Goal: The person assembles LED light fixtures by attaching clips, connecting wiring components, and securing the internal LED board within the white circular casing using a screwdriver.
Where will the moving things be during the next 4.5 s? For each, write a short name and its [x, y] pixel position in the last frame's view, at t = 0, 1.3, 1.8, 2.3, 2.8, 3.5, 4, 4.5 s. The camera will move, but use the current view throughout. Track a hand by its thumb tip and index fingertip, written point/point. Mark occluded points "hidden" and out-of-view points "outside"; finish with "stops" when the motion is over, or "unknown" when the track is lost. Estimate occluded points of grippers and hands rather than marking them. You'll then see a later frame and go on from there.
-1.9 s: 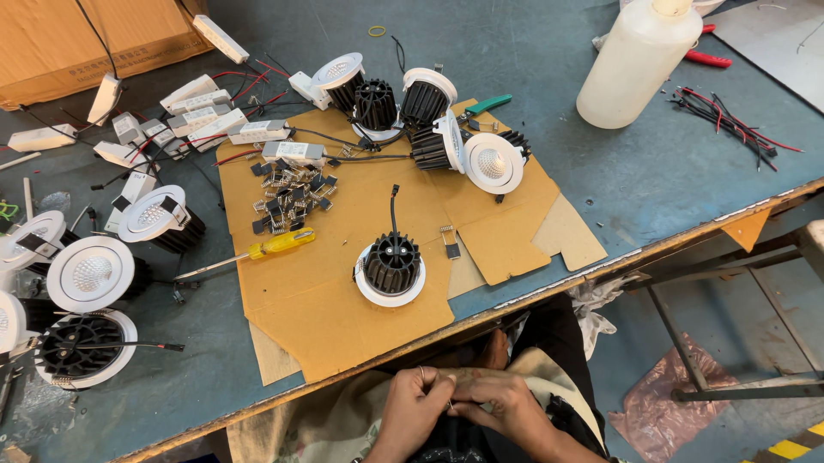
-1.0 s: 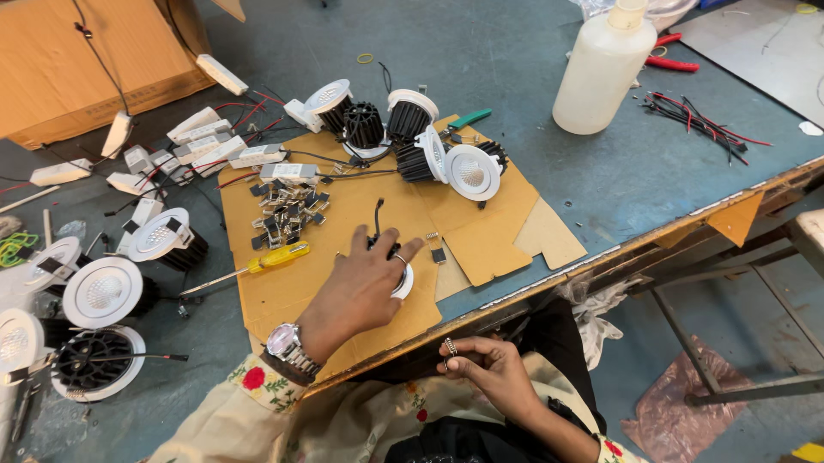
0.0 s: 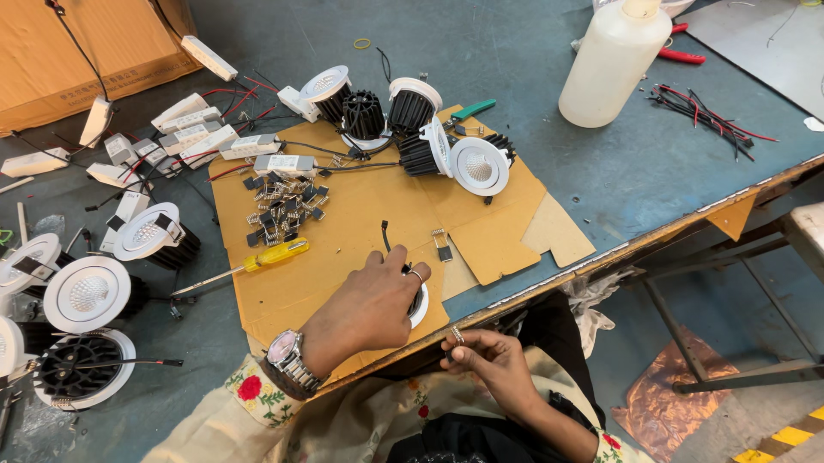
white LED downlight with black heatsink: [400, 293] [428, 326] [429, 328] [424, 326] [424, 315] [398, 289] stops
metal spring clip with black tip: [457, 337] [457, 340] [461, 341] [459, 339] [465, 333] [473, 325] hidden hidden
left hand: [397, 315]/[418, 277] [441, 359]/[448, 315] [439, 350]/[454, 313] [472, 336]/[448, 311] [471, 334]/[454, 307] [439, 302]/[431, 295] [474, 325]/[443, 338] [469, 340]/[441, 361]
right hand: [458, 351]/[450, 342] [466, 344]/[455, 344] [472, 344]/[462, 345] [461, 355]/[457, 364] [465, 363]/[463, 368] [472, 327]/[470, 330] [473, 343]/[473, 334] [469, 365]/[470, 346]

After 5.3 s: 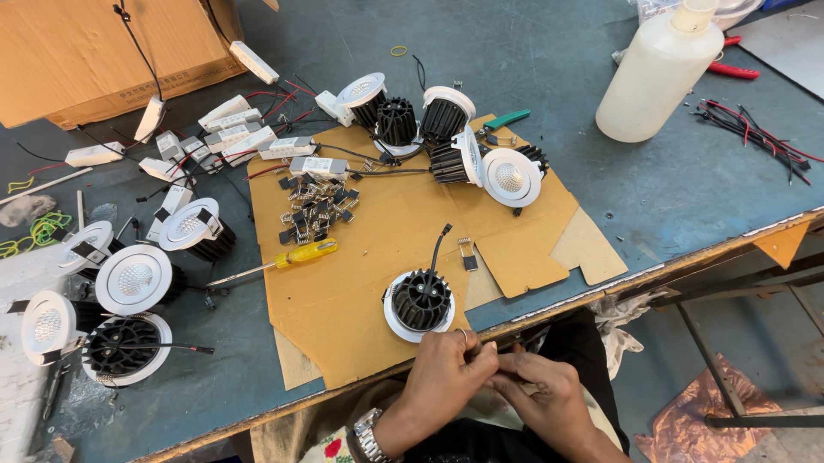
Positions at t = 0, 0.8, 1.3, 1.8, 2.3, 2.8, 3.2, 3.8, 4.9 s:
white LED downlight with black heatsink: [420, 304] [420, 304] [420, 304] [421, 293] [422, 312] [420, 317] [420, 318] [428, 318] [427, 321]
metal spring clip with black tip: hidden hidden hidden [484, 324] [471, 337] [471, 343] [473, 343] [474, 344] hidden
left hand: [493, 347]/[474, 369] [481, 351]/[465, 378] [491, 353]/[469, 375] [441, 318]/[450, 283] [447, 340]/[443, 306] [447, 358]/[448, 312] [448, 355]/[447, 321] [453, 351]/[459, 316] [467, 342]/[459, 314]
right hand: [494, 379]/[494, 361] [488, 382]/[485, 368] [489, 382]/[488, 373] [487, 330]/[479, 324] [478, 343]/[469, 339] [477, 348]/[468, 344] [480, 348]/[471, 345] [479, 349]/[471, 346] [465, 362]/[459, 364]

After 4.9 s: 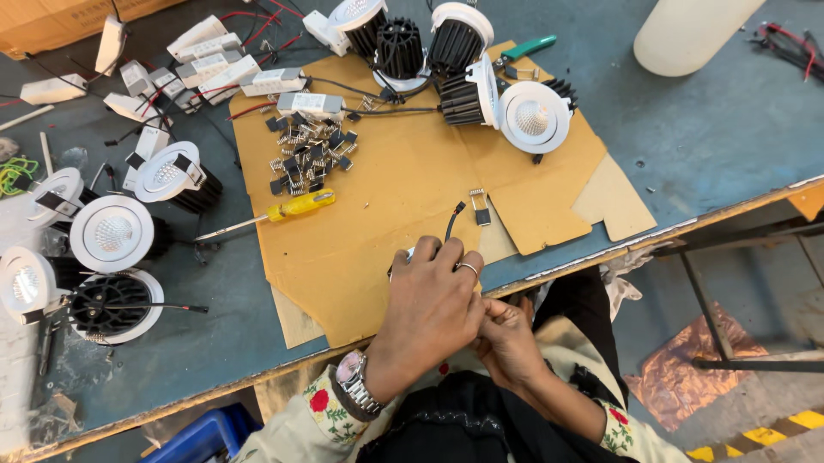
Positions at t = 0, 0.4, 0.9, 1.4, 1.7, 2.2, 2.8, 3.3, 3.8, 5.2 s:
white LED downlight with black heatsink: [434, 275] [429, 275] [433, 272] [436, 277] [440, 269] [421, 268] [408, 265] [415, 272] [426, 275] [432, 267]
left hand: [477, 298]/[469, 268] [466, 297]/[467, 272] [462, 297]/[471, 274] [457, 297]/[462, 282] [473, 280]/[440, 213] [450, 269]/[421, 230] [424, 264]/[400, 230] [435, 272]/[404, 240] [454, 282]/[431, 246] [460, 265]/[428, 235]
right hand: [470, 312]/[463, 313] [464, 315]/[455, 314] [464, 308]/[469, 304] [462, 319]/[476, 315] [461, 316]/[472, 309] [453, 305]/[459, 299] [445, 294]/[450, 290] [459, 277]/[461, 273] [466, 275]/[466, 273] [468, 288]/[475, 288]

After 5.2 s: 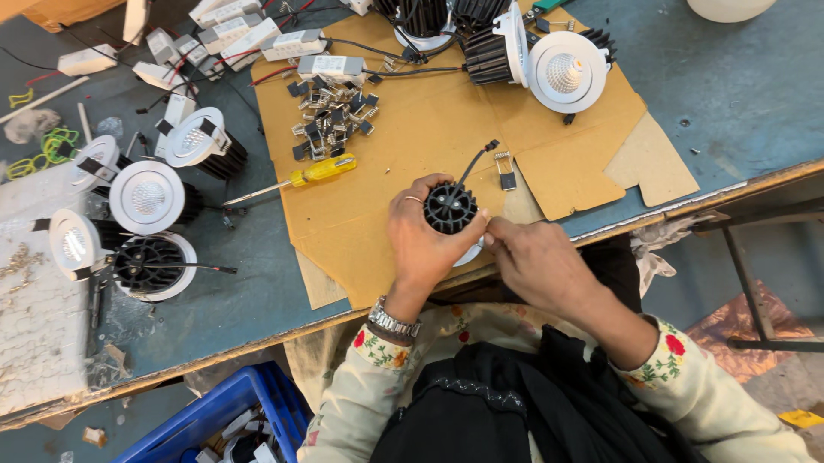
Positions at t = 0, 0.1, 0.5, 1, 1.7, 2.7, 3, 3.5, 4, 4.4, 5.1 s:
white LED downlight with black heatsink: [452, 216] [449, 214] [440, 213] [418, 207] [438, 208] [403, 214] [437, 245] [452, 252] [441, 236] [257, 240] [226, 242]
metal spring clip with black tip: [484, 239] [484, 235] [472, 231] [458, 226] [474, 236] hidden hidden hidden hidden hidden hidden
left hand: [481, 214]/[449, 184] [476, 210]/[446, 180] [468, 203]/[435, 182] [444, 194]/[411, 173] [466, 202]/[433, 176] [344, 195]/[373, 165] [381, 208]/[431, 192] [402, 217]/[444, 207] [407, 223]/[450, 206] [232, 259]/[292, 221] [276, 249]/[219, 239]
right hand: [489, 238]/[496, 239] [491, 244]/[493, 239] [488, 245]/[486, 237] [470, 238]/[467, 229] [482, 244]/[483, 239] [465, 285]/[492, 184] [443, 274]/[468, 194] [474, 231]/[461, 202] [514, 215]/[477, 179] [473, 219]/[460, 198] [453, 236]/[444, 224]

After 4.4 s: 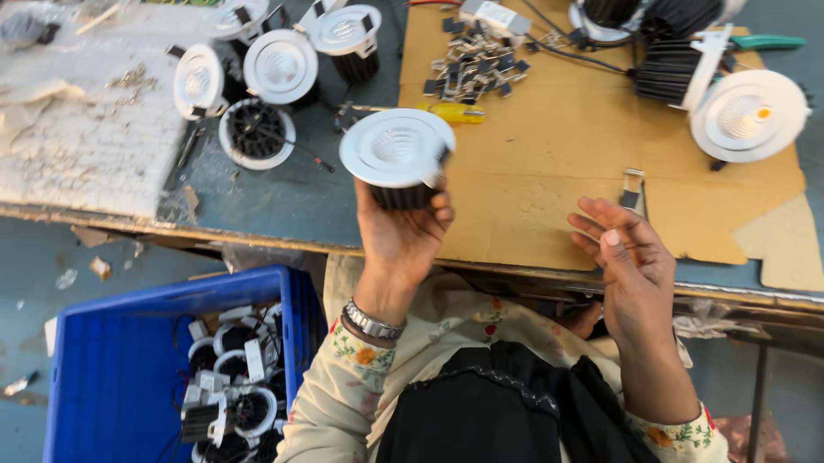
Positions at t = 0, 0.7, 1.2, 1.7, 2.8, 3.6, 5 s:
white LED downlight with black heatsink: [398, 157] [354, 147] [315, 123] [306, 140] stops
white LED downlight with black heatsink: [749, 116] [749, 116] [749, 116] [749, 116] [749, 116] [812, 146] [522, 218]
left hand: [360, 165]/[427, 154] [387, 175]/[342, 142] [331, 169]/[281, 140] [364, 196]/[283, 173] [532, 219]/[531, 205] [534, 231]/[529, 219] [525, 240]/[529, 177]
right hand: [609, 232]/[599, 205] [569, 240]/[563, 224] [565, 241]/[560, 230] [564, 244]/[558, 235] [587, 260]/[581, 245] [795, 133]/outside [535, 82]/[522, 63]

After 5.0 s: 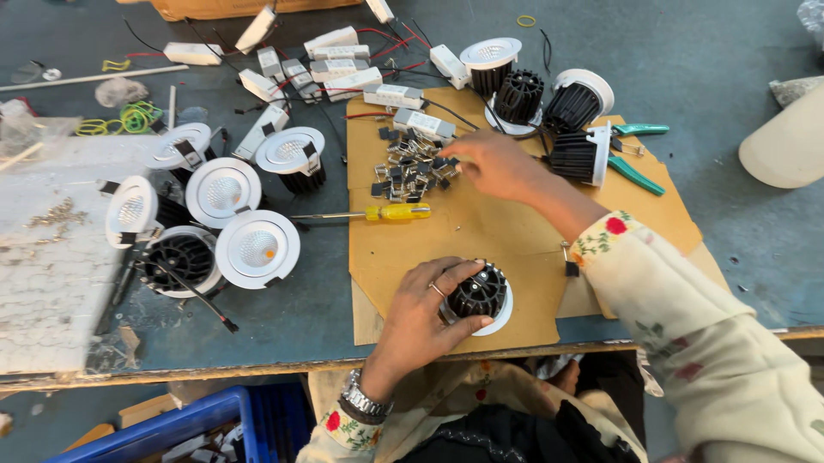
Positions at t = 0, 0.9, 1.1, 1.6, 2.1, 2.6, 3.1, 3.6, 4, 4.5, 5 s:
white LED downlight with black heatsink: [476, 296] [475, 288] [469, 290] [469, 290] [469, 290] [469, 290] [505, 341] [518, 348] [509, 350] stops
metal spring clip with black tip: [569, 260] [572, 258] [552, 270] [548, 312] [544, 354] [540, 396] [548, 389] [547, 375] [532, 383] [541, 376] [552, 369]
small tangle of spring clips: [445, 167] [524, 216] stops
left hand: [486, 323]/[478, 264] [486, 316]/[473, 262] [487, 326]/[462, 289] [546, 413]/[521, 417] [521, 392]/[515, 421] [527, 292]/[479, 259] [516, 369]/[550, 325] [565, 384]/[560, 338] [564, 374]/[549, 339] [553, 371]/[553, 353] [553, 365]/[556, 344]
right hand: [464, 172]/[451, 157] [559, 269]/[582, 261] [557, 275]/[559, 269] [541, 398]/[535, 388] [541, 410]/[541, 401] [539, 412]/[535, 392] [547, 399]/[540, 390] [545, 396]/[538, 398] [532, 408]/[524, 409] [533, 403]/[542, 403] [549, 384]/[560, 379]

